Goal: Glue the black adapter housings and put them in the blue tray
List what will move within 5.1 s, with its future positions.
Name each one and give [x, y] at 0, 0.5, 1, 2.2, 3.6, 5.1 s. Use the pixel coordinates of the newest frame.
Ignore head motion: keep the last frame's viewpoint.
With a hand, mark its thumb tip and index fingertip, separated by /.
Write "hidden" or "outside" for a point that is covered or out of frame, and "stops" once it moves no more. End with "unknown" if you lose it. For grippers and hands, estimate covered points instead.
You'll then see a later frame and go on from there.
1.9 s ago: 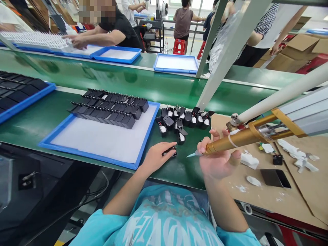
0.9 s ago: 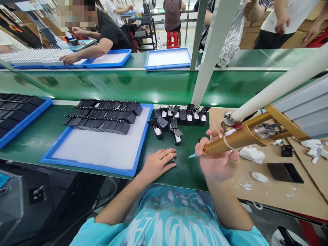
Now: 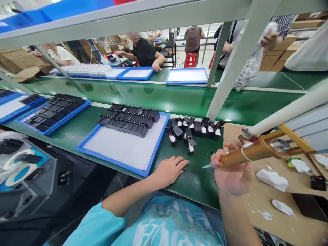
gold glue dispenser: [246, 153] [250, 151] [251, 150] [254, 152] [249, 155] [226, 150]
black adapter housing: [181, 166] [181, 168] [176, 164] [159, 116] [159, 119] [159, 119]
black adapter housing: [172, 139] [172, 139] [172, 139] [172, 139] [164, 156] [175, 170]
left hand: [183, 170]/[189, 162] [184, 170]/[188, 162] [175, 156]/[179, 150] [164, 119]/[162, 110] [157, 152]/[168, 152] [178, 170]/[177, 161]
right hand: [249, 164]/[238, 147] [248, 161]/[240, 146] [252, 164]/[242, 148] [252, 166]/[244, 148] [247, 167]/[239, 146] [223, 160]/[209, 139]

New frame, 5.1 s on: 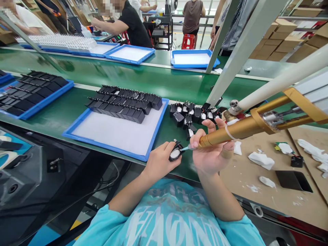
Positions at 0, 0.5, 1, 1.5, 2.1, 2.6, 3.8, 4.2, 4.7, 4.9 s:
gold glue dispenser: [236, 131] [230, 131] [231, 129] [242, 131] [243, 130] [244, 131] [247, 132] [244, 132] [238, 136] [238, 135]
black adapter housing: [175, 154] [180, 154] [176, 151] [178, 148] [179, 152] [160, 129] [151, 110] stops
black adapter housing: [285, 91] [285, 91] [285, 91] [285, 91] [285, 91] [285, 91] [170, 86] [163, 135] [169, 151] [172, 153]
left hand: [178, 154]/[177, 146] [185, 154]/[183, 146] [180, 154]/[179, 143] [182, 146]/[185, 142] [183, 157]/[185, 147] [157, 124]/[159, 116] [168, 94]/[165, 81] [156, 132]/[163, 130] [170, 155]/[171, 145] [175, 157]/[174, 147]
right hand: [232, 140]/[217, 120] [225, 142]/[206, 130] [232, 143]/[215, 125] [245, 142]/[229, 129] [246, 141]/[232, 128] [246, 141]/[234, 127] [242, 143]/[232, 128] [241, 144]/[231, 129] [235, 147]/[223, 132] [232, 145]/[220, 129]

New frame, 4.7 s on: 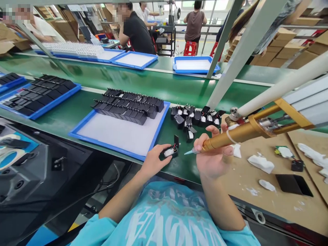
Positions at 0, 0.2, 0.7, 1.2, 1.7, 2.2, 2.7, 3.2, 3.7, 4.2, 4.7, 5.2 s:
gold glue dispenser: [234, 136] [233, 135] [233, 134] [231, 133] [228, 133] [239, 136] [248, 138] [246, 137] stops
black adapter housing: [169, 152] [172, 154] [175, 155] [176, 154] [181, 153] [176, 151] [179, 148] [179, 151] [177, 152] [178, 152] [167, 143] [147, 115]
left hand: [170, 156]/[171, 146] [175, 158]/[174, 149] [179, 159]/[175, 154] [180, 158]/[177, 152] [187, 157]/[185, 148] [181, 156]/[179, 139] [179, 148]/[182, 147] [180, 154]/[183, 149] [180, 152]/[183, 152] [178, 156]/[181, 151] [166, 137]/[168, 131] [158, 120]/[157, 111]
right hand: [230, 146]/[219, 133] [228, 144]/[217, 130] [226, 143]/[214, 128] [227, 141]/[214, 127] [223, 142]/[209, 129] [243, 147]/[227, 129] [252, 148]/[235, 134] [250, 147]/[235, 133] [249, 146]/[234, 133] [246, 145]/[234, 135] stops

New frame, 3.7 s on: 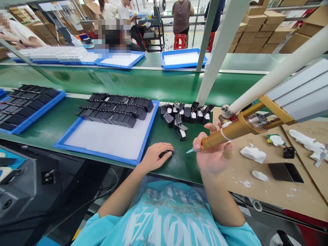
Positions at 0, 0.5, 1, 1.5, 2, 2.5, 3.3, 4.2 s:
gold glue dispenser: [229, 133] [228, 132] [227, 133] [229, 135] [235, 136] [236, 136] [240, 120] [248, 111]
black adapter housing: [166, 154] [169, 152] [156, 145] [135, 117] [135, 121] stops
black adapter housing: [182, 134] [182, 134] [182, 134] [182, 134] [182, 130] [180, 136] [172, 139] [174, 137]
left hand: [170, 153]/[174, 152] [170, 156]/[173, 150] [154, 139]/[157, 132] [146, 122]/[144, 112] [180, 138]/[180, 120] [174, 138]/[180, 128] [169, 145]/[169, 131] [169, 136]/[176, 135]
right hand: [232, 142]/[218, 130] [229, 141]/[218, 132] [230, 142]/[218, 129] [230, 144]/[219, 129] [236, 145]/[224, 131] [237, 145]/[225, 131] [229, 132]/[234, 121] [219, 130]/[243, 117]

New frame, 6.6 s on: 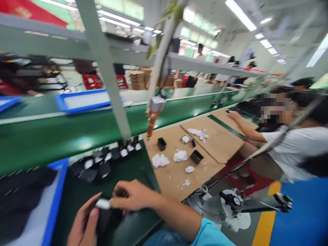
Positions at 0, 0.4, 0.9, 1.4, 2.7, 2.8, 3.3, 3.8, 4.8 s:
black adapter housing: [105, 212] [102, 213] [106, 213] [107, 214] [127, 208] [128, 208] [174, 192] [225, 149] [226, 148]
left hand: [101, 204]/[102, 195] [98, 211]/[100, 199] [120, 213]/[107, 194] [117, 216]/[108, 199] [128, 217]/[120, 201] [130, 216]/[123, 200] [163, 208]/[158, 182] [152, 197]/[149, 185] [150, 198]/[148, 185]
right hand: [106, 213]/[115, 200] [111, 204]/[112, 200] [114, 207]/[120, 204] [121, 209]/[124, 208] [131, 217]/[133, 198] [136, 217]/[133, 197] [170, 195]/[174, 182] [222, 147]/[226, 149] [217, 149]/[220, 150]

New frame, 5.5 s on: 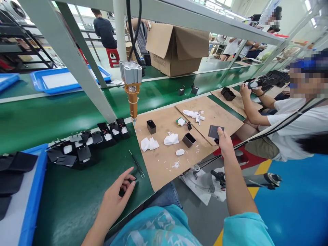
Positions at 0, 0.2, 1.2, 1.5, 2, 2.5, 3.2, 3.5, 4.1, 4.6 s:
black adapter housing: [216, 133] [199, 140] [156, 160] [155, 164] [147, 163] [144, 157] [142, 159] [141, 160] [180, 127] [185, 111]
left hand: [134, 182]/[134, 169] [151, 178]/[151, 160] [159, 165]/[164, 146] [157, 166]/[161, 147] [152, 164]/[154, 146] [145, 160]/[150, 146] [145, 165]/[153, 149] [146, 165]/[152, 148] [149, 159]/[151, 142] [145, 154]/[150, 147]
right hand: [215, 128]/[211, 134] [204, 130]/[195, 140] [160, 172]/[164, 151] [156, 164]/[160, 152] [158, 165]/[156, 155] [158, 155]/[156, 153] [154, 158]/[152, 156] [149, 166]/[145, 151] [179, 132]/[181, 124] [184, 111]/[184, 108]

